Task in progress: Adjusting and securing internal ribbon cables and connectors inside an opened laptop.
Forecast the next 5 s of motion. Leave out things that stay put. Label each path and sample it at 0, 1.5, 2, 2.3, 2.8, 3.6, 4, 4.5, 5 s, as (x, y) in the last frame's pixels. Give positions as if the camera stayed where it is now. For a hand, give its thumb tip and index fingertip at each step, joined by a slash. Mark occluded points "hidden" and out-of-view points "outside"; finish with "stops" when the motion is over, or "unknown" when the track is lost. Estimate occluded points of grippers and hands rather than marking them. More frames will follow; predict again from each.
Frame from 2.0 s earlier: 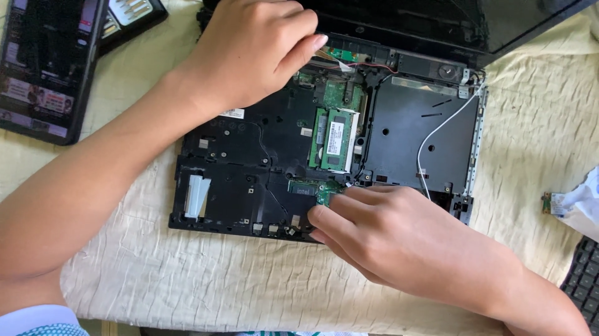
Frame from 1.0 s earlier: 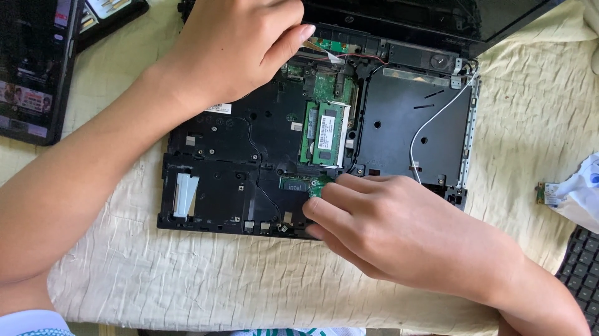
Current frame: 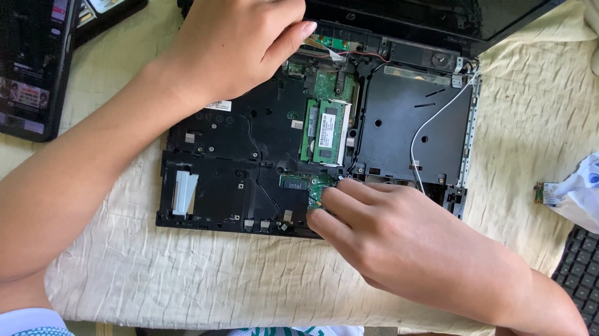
right hand: (340, 233)/(334, 224) (329, 228)/(334, 221) (342, 230)/(334, 223) (338, 225)/(336, 223) (320, 229)/(342, 232) (331, 223)/(342, 223) (330, 213)/(341, 221) (334, 214)/(341, 219) (347, 189)/(356, 185)

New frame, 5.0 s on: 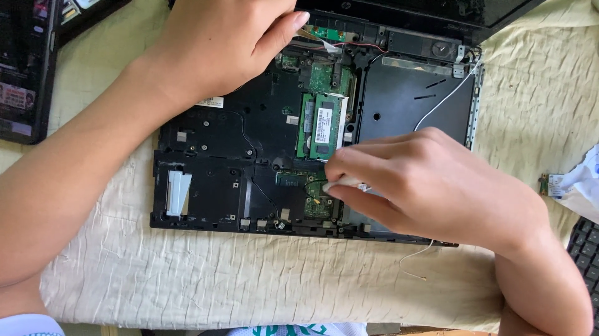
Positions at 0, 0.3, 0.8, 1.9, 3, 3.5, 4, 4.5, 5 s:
white ribbon cable with blue tip: (327, 45) (323, 54) (318, 71) stops
white screwdriver handle: (350, 181) (356, 173) hidden (365, 177) hidden hidden hidden (361, 175) hidden
left hand: (293, 11)/(283, 22) (303, 18)/(276, 37) (318, 175)/(317, 177) (329, 187)/(334, 178) (327, 186)/(333, 175) (311, 181)/(315, 169) (309, 180)/(311, 167) (313, 184)/(321, 173) (316, 186)/(321, 170)
right hand: (343, 186)/(351, 183) (343, 175)/(360, 172) (355, 172)/(368, 177) (347, 176)/(391, 187) (376, 187)/(360, 173) (342, 175)/(334, 165) (347, 173)/(336, 164) (357, 187)/(319, 158) (314, 181)/(334, 177)

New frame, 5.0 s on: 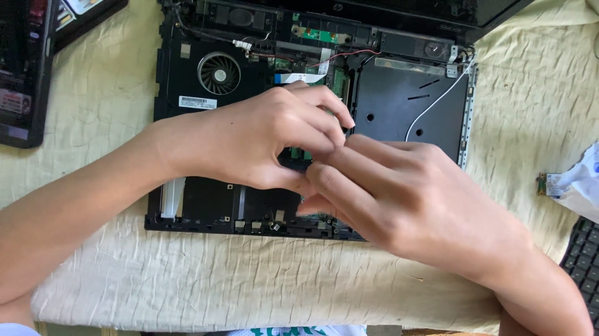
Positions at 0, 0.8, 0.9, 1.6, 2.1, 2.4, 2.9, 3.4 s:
left hand: (311, 192)/(316, 176) (310, 205)/(318, 203) (311, 207)/(316, 204) (308, 212)/(322, 202) (309, 210)/(301, 194) (303, 210)/(312, 202) (323, 209)/(335, 208) (318, 215)/(333, 211)
right hand: (307, 189)/(327, 185) (317, 205)/(314, 194) (316, 206)/(314, 196) (306, 208)/(308, 197) (322, 205)/(317, 200) (343, 228)/(320, 202) (365, 226)/(339, 196) (369, 251)/(335, 205)

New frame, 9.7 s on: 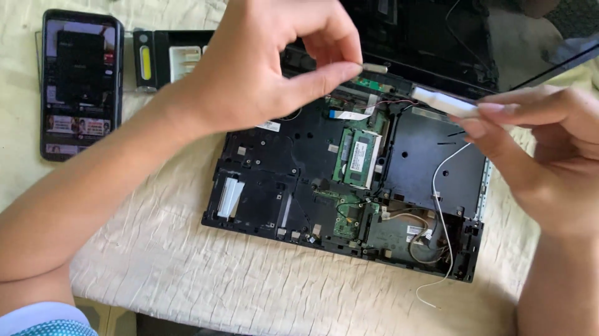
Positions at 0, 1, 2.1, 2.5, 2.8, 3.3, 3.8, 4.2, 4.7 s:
white screwdriver handle: (457, 106) (443, 109) (391, 242) hidden hidden hidden (373, 241) hidden hidden
metal screwdriver bit: (373, 68) (388, 96) hidden hidden hidden hidden hidden hidden hidden
left hand: (353, 69)/(350, 65) (373, 91)/(366, 96) (369, 238)/(383, 226) (358, 239)/(367, 232) (355, 242)/(366, 229) (355, 249)/(371, 233) (355, 257)/(370, 239) (364, 248)/(359, 236) (359, 247)/(363, 233)
right hand: (469, 128)/(497, 119) (449, 127)/(482, 113) (394, 253)/(413, 250) (391, 259)/(394, 252) (395, 254)/(382, 250) (380, 274)/(367, 239) (384, 278)/(380, 259) (382, 270)/(379, 247) (389, 278)/(372, 249)

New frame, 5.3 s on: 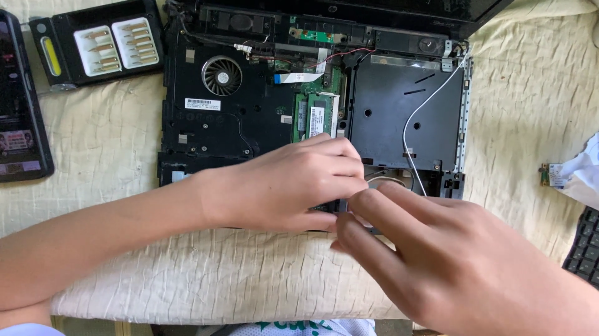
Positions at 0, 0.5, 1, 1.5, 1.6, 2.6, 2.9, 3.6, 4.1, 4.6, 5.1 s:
left hand: (334, 224)/(353, 204) (330, 234)/(339, 218) (322, 228)/(335, 224) (331, 228)/(343, 214) (330, 228)/(336, 220) (341, 229)/(342, 212) (332, 236)/(340, 219) (330, 221)/(337, 224) (321, 234)/(344, 218) (323, 231)/(348, 219) (325, 227)/(352, 218)
right hand: (362, 256)/(352, 228) (354, 280)/(336, 255) (358, 269)/(349, 248) (363, 261)/(355, 238) (364, 262)/(354, 250) (365, 253)/(351, 232) (372, 257)/(352, 240) (370, 251)/(360, 230) (329, 223)/(369, 228) (344, 230)/(380, 222) (382, 247)/(358, 204)

